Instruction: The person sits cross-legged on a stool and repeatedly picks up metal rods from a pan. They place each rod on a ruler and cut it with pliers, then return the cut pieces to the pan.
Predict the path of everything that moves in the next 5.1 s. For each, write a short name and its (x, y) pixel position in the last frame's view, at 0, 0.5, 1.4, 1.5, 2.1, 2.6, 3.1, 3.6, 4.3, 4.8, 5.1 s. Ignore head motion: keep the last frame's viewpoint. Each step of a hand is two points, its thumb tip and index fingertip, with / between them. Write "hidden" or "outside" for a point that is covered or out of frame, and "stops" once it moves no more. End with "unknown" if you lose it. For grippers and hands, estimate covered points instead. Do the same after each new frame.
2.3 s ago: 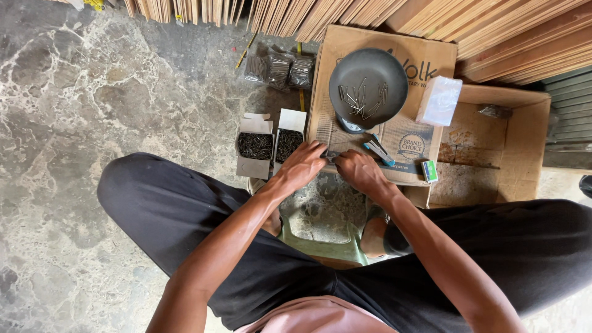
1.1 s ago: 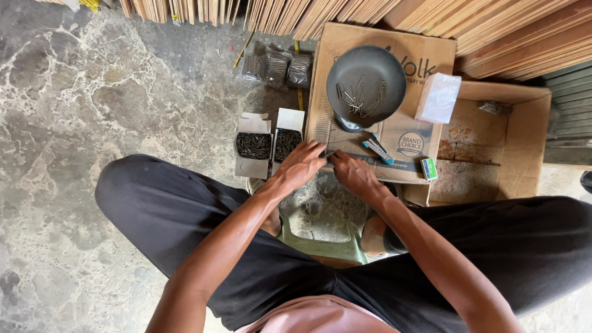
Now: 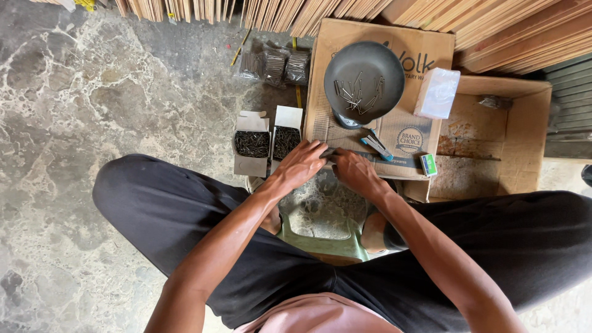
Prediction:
left hand: (317, 164)/(318, 166) (316, 165)/(318, 165) (323, 160)/(327, 159) (324, 159)/(327, 159) (324, 158)/(329, 158) stops
right hand: (334, 168)/(334, 167) (334, 169)/(331, 166) (344, 166)/(343, 161) (344, 164)/(345, 162) (340, 169)/(336, 159) (338, 163)/(336, 149) (339, 163)/(336, 149) (343, 164)/(337, 150) (344, 170)/(337, 162) (346, 166)/(345, 167) (345, 166)/(351, 174)

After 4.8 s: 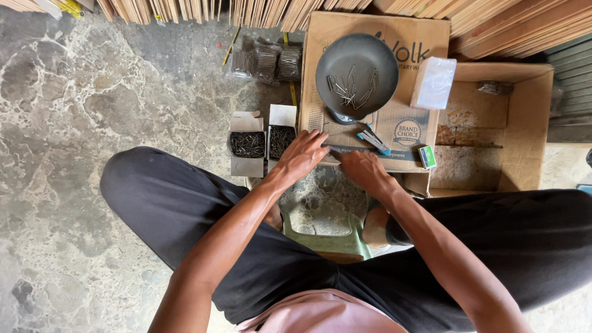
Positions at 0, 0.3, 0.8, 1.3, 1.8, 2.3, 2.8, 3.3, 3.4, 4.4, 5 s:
small bunch of metal nails: hidden hidden hidden hidden (372, 81) (348, 144) (339, 151) (331, 150) (331, 149) (332, 149) hidden
left hand: (318, 154)/(326, 153) (318, 154)/(326, 152) (325, 152)/(332, 154) (322, 149)/(321, 152) (315, 147)/(314, 153) (323, 148)/(322, 157) (323, 153)/(323, 156) (320, 153)/(322, 156) (321, 153)/(321, 158) (321, 152)/(328, 156) (328, 150)/(330, 157)
right hand: (342, 163)/(342, 164) (340, 164)/(347, 172) (365, 113)/(365, 106) (350, 100)/(363, 95) (362, 89)/(368, 83) (342, 145)/(342, 138) (333, 154)/(333, 149) (334, 158)/(337, 156) (334, 157)/(337, 157) (344, 159)/(344, 164) (360, 135)/(357, 132)

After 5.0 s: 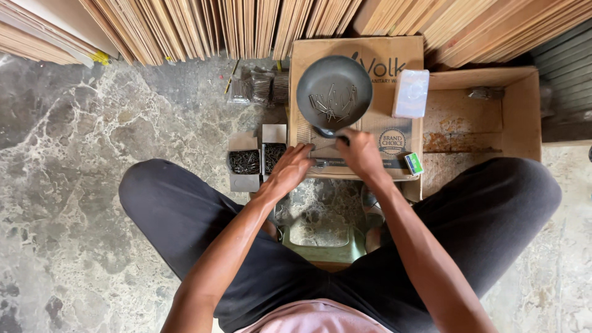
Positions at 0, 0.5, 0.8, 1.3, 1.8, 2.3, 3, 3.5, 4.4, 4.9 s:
small bunch of metal nails: hidden hidden (338, 102) (316, 157) (315, 161) (315, 162) (311, 165) hidden hidden hidden
left hand: (308, 160)/(311, 167) (309, 159)/(306, 148) (306, 160)/(302, 164) (303, 163)/(299, 168) (300, 160)/(304, 166) (301, 159)/(304, 164) (302, 161)/(307, 163) (302, 166)/(306, 160) (305, 162)/(310, 156) (303, 167)/(298, 171)
right hand: (335, 144)/(332, 143) (330, 112)/(342, 102) (331, 108)/(340, 101) (313, 158)/(313, 151) (315, 163)/(315, 159) (319, 165)/(319, 165) (312, 173)/(311, 165) (329, 133)/(326, 127) (332, 116)/(343, 111) (325, 111)/(335, 102)

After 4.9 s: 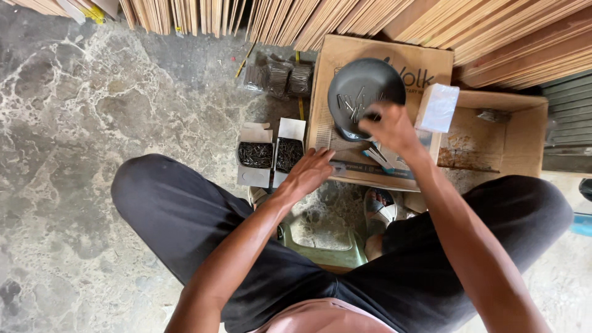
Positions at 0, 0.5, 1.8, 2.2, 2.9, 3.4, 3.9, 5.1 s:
small bunch of metal nails: (368, 117) (338, 168) (336, 172) (334, 172) (337, 171) (337, 169) (336, 166) hidden
left hand: (329, 171)/(322, 174) (322, 172)/(321, 174) (324, 173)/(325, 175) (324, 173)/(324, 174) (322, 171)/(323, 175) (320, 170)/(322, 172) (323, 170)/(326, 173) (319, 161)/(326, 166)
right hand: (362, 116)/(372, 108) (335, 175)/(342, 170) (335, 174)/(335, 169) (334, 174)/(335, 169) (343, 177)/(348, 178) (342, 173)/(343, 171) (341, 177)/(340, 172) (353, 124)/(364, 120)

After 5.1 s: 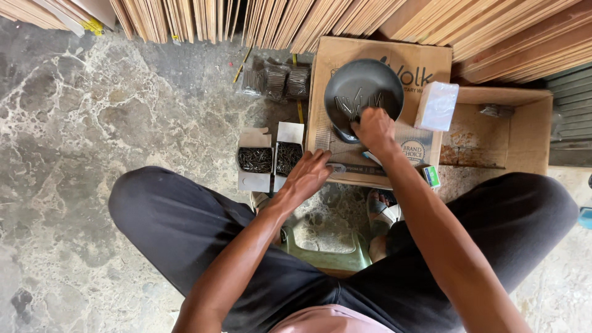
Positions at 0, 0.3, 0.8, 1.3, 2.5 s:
small bunch of metal nails: hidden hidden (358, 124) (341, 167) (335, 168)
right hand: (352, 127)/(363, 122) (348, 122)/(364, 119) (348, 134)/(356, 126) (338, 171)/(339, 163) (339, 171)/(347, 174)

